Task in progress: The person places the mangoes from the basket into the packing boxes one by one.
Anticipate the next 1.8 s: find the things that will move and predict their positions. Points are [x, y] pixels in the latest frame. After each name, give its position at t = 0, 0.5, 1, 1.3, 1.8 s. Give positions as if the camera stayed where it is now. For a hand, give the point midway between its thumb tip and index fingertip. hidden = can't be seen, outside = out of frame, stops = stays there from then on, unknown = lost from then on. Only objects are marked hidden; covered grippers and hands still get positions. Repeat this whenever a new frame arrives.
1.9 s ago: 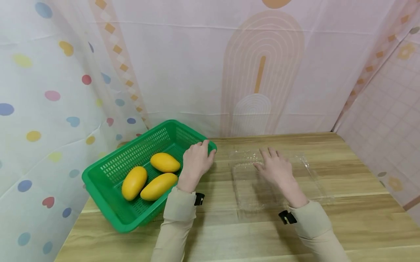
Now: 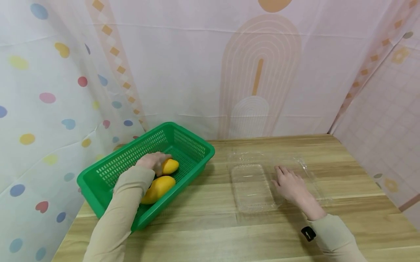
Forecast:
yellow mango: [165, 165] [166, 163] [174, 156] [179, 153] [200, 147]
left hand: [156, 164] [158, 164] [166, 158] [171, 153] [192, 148]

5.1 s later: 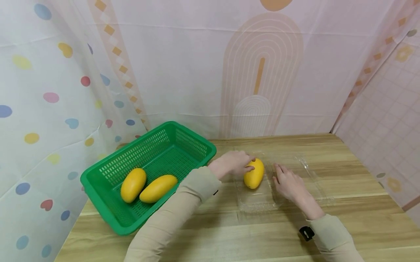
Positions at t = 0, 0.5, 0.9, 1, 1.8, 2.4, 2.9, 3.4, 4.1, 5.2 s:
yellow mango: [159, 188] [159, 188] [159, 188] [159, 188] [159, 188] [159, 188] [161, 187] [166, 182] [175, 166] [211, 161]
left hand: [244, 164] [227, 158] [213, 155] [210, 155] [170, 167] [160, 183] [161, 182] [166, 176] [176, 162] [210, 158]

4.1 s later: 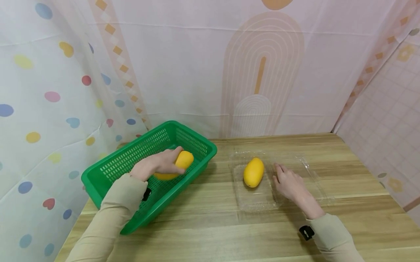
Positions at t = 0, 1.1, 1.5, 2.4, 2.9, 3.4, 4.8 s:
yellow mango: [175, 166] [212, 161] [222, 166] [239, 168] [243, 166] [245, 165] [244, 174]
left hand: [176, 161] [211, 157] [220, 161] [236, 162] [239, 159] [239, 157] [231, 162]

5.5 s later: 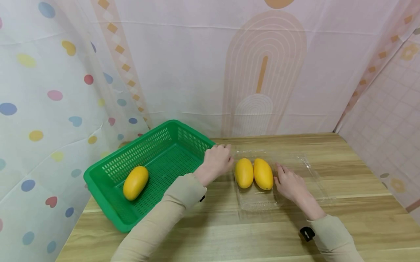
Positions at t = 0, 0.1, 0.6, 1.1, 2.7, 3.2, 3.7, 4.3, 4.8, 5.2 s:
yellow mango: [136, 183] [136, 183] [136, 183] [136, 183] [139, 187] [141, 184] [150, 182] [158, 180] [160, 175] [163, 172]
left hand: [219, 155] [216, 154] [197, 152] [182, 148] [133, 171] [140, 176] [147, 174] [157, 174] [159, 168] [162, 164]

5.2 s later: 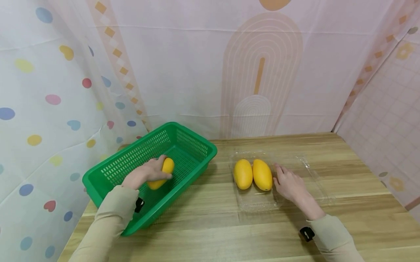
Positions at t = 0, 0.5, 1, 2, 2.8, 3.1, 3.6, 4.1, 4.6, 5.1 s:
yellow mango: [161, 174] [169, 171] [183, 171] [241, 177] [255, 189] [258, 191] [260, 194] stops
left hand: [161, 166] [169, 163] [183, 164] [234, 176] [250, 188] [254, 191] [256, 193] [245, 183] [226, 171] [224, 171]

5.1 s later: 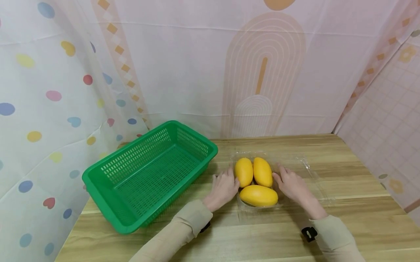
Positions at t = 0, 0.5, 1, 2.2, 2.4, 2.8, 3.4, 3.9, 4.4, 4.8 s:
clear plastic clamshell box: [279, 183] [279, 183] [279, 183] [277, 178] [274, 177] [263, 178] [259, 180] stops
left hand: [224, 171] [224, 171] [224, 172] [224, 172] [224, 172] [224, 172] [226, 175] [229, 192] [234, 205] [234, 206]
right hand: [266, 168] [289, 170] [299, 178] [297, 144] [290, 142] [271, 151] [265, 159] stops

